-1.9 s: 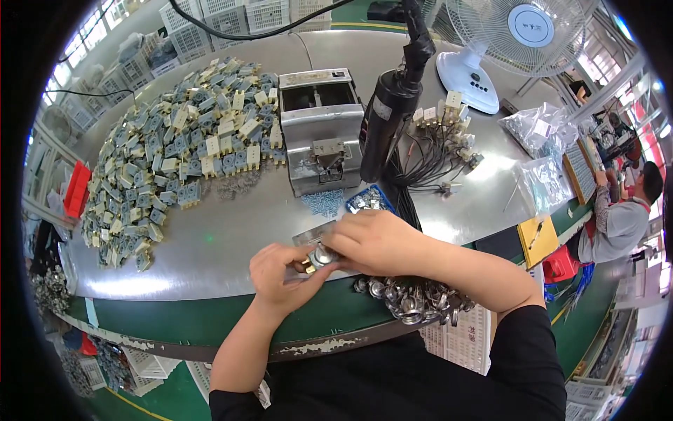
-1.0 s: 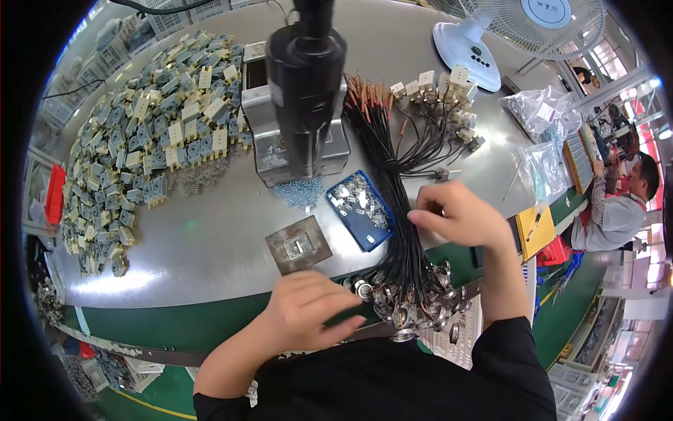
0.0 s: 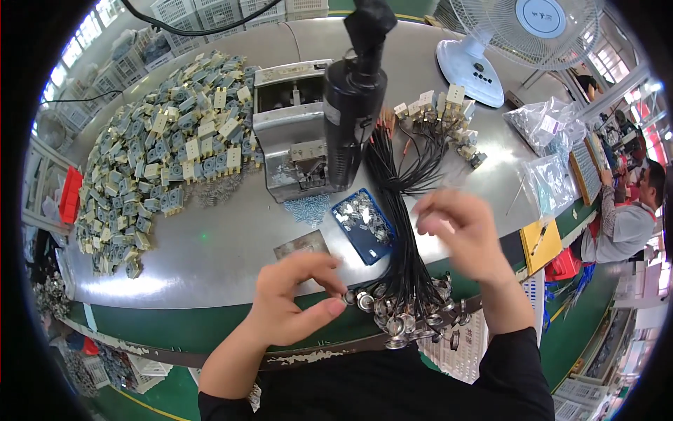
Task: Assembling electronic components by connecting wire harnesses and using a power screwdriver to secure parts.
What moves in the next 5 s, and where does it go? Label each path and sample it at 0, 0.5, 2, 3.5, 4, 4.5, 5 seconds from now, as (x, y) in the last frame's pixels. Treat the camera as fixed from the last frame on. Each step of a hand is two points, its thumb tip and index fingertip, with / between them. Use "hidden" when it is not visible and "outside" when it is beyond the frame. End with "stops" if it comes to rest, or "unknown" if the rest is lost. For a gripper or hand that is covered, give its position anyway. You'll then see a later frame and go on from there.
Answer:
round metal sensor with black lead: (348, 298) (292, 272) (316, 297) (307, 263) (311, 259) (307, 262) (326, 251)
left hand: (343, 304)/(339, 269) (301, 282)/(301, 261) (316, 315)/(325, 289) (321, 282)/(328, 273) (319, 266)/(320, 252) (305, 269)/(310, 252) (148, 271)/(131, 264)
right hand: (430, 215)/(421, 209) (327, 281)/(331, 268) (336, 294)/(332, 281) (338, 263)/(316, 249) (340, 272)/(308, 251) (342, 270)/(307, 234) (383, 239)/(371, 223)

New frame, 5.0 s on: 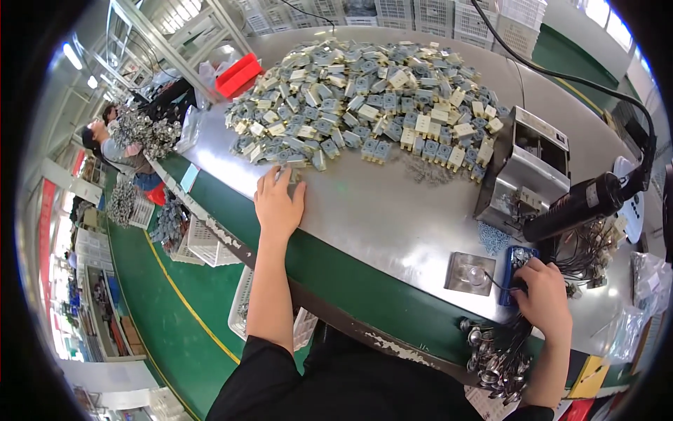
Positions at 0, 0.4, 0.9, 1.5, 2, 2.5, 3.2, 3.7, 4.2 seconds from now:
round metal sensor with black lead: (475, 276) (465, 271) (469, 271) (543, 286) (578, 289) (575, 293) (549, 296) (495, 286) (504, 257)
gray and cream switch block: (288, 176) (289, 199) (384, 241) (439, 244) (473, 266) (480, 274) (474, 272) stops
left hand: (302, 185)/(288, 167) (297, 208)/(287, 184) (377, 249)/(378, 210) (433, 254)/(450, 231) (463, 283)/(477, 263) (473, 285)/(474, 273) (464, 178)/(462, 176) (462, 217)/(470, 211) (469, 276)/(475, 267)
right hand: (520, 295)/(522, 278) (519, 277)/(523, 255) (520, 276)/(523, 273) (534, 278)/(538, 273) (549, 270)/(548, 261) (547, 273)/(544, 262) (530, 286)/(529, 276) (516, 306)/(515, 298) (517, 285)/(517, 270)

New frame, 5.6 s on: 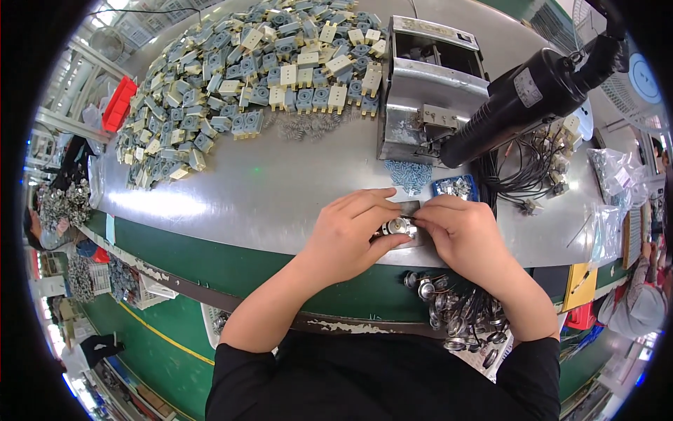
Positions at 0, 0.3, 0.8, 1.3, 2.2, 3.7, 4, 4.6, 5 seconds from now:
black power screwdriver: (515, 103) (515, 103) (515, 103) (515, 103) (515, 103) (546, 74) (525, 64) (519, 62) (505, 87)
right hand: (429, 224)/(421, 216) (430, 228)/(421, 219) (435, 219)/(423, 210) (426, 214)/(411, 206) (419, 212)/(391, 186) (614, 103)/(505, 23) (596, 86)/(492, 21) (586, 82)/(485, 27) (569, 108)/(452, 46)

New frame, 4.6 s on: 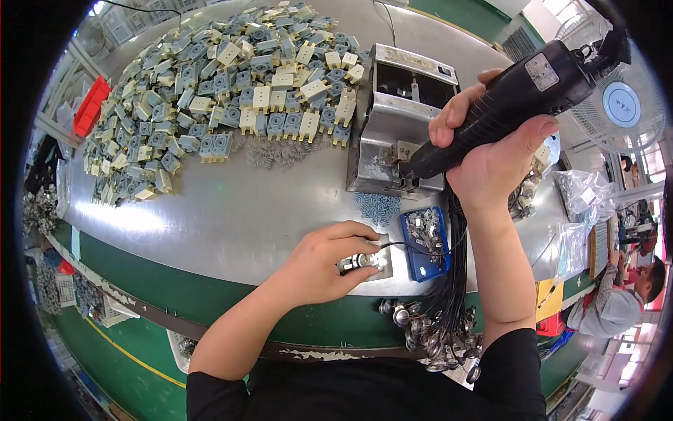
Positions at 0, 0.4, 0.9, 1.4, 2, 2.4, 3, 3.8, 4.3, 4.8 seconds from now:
black power screwdriver: (503, 105) (492, 129) (502, 201) (503, 210) (500, 231) (527, 188) (504, 103) (503, 174) (481, 186) (487, 232)
right hand: (570, 135)/(471, 65) (554, 170)/(437, 85) (561, 265)/(429, 131) (558, 278)/(432, 138) (535, 275)/(423, 174) (601, 260)/(483, 86) (566, 120)/(478, 54) (579, 235)/(423, 96) (509, 264)/(403, 116) (517, 318)/(384, 203)

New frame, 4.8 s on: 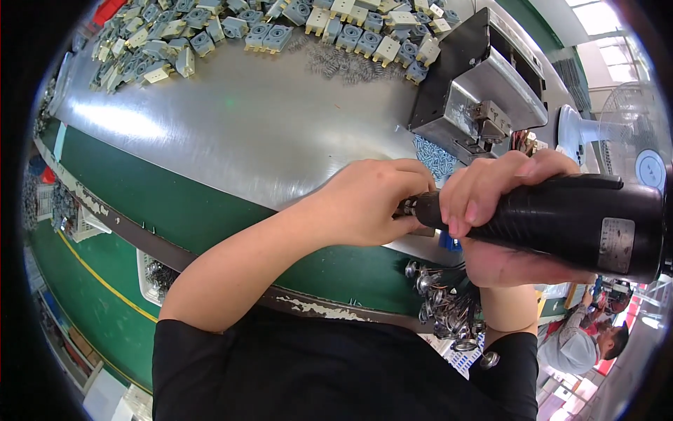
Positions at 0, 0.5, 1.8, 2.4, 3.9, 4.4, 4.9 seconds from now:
round metal sensor with black lead: (409, 206) (411, 205) (422, 219) hidden hidden hidden hidden
gray and cream switch block: (405, 209) (404, 208) (400, 218) (586, 179) (585, 198) stops
black power screwdriver: (557, 219) (569, 212) (573, 147) stops
round metal sensor with black lead: hidden hidden hidden hidden hidden (405, 207) (389, 224)
left hand: (421, 227)/(421, 202) (418, 227)/(421, 203) (417, 233)/(433, 210) (407, 295)/(423, 255) (404, 291)/(419, 269) (416, 237)/(428, 184) (403, 242)/(409, 232)
right hand: (604, 297)/(532, 149) (618, 286)/(552, 107) (422, 238)/(435, 213) (587, 191)/(600, 195) (534, 240)/(524, 239) (448, 262)/(460, 256) (425, 263)/(427, 246)

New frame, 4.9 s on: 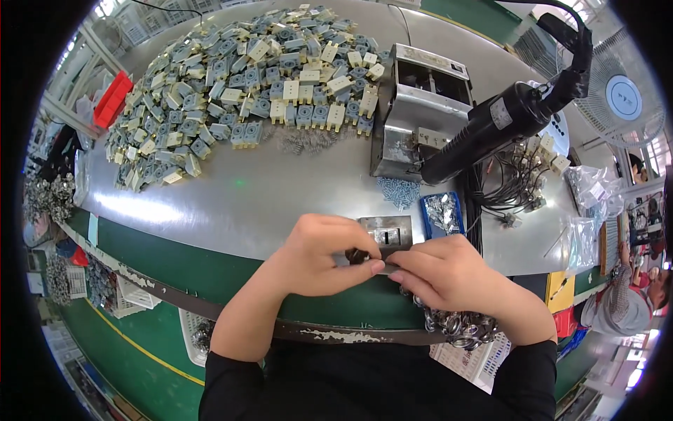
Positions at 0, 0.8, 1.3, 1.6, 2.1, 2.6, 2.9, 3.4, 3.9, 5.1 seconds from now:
round metal sensor with black lead: (357, 255) (400, 273) (387, 270) (381, 276) (385, 268) (385, 234) (381, 228) (391, 265) (396, 252) (395, 268)
left hand: (374, 266)/(373, 257) (395, 277)/(415, 257) (382, 286)/(404, 258) (377, 310)/(385, 268) (394, 297)/(377, 268) (374, 238)/(379, 231) (376, 223)/(379, 216) (383, 253)/(400, 269) (389, 244)/(401, 245) (400, 267)/(398, 277)
right hand: (397, 278)/(393, 264) (429, 277)/(425, 267) (418, 282)/(419, 271) (401, 281)/(408, 275) (402, 270)/(413, 266) (409, 266)/(398, 234) (418, 256)/(395, 228) (426, 276)/(400, 251) (412, 276)/(400, 237) (418, 280)/(403, 259)

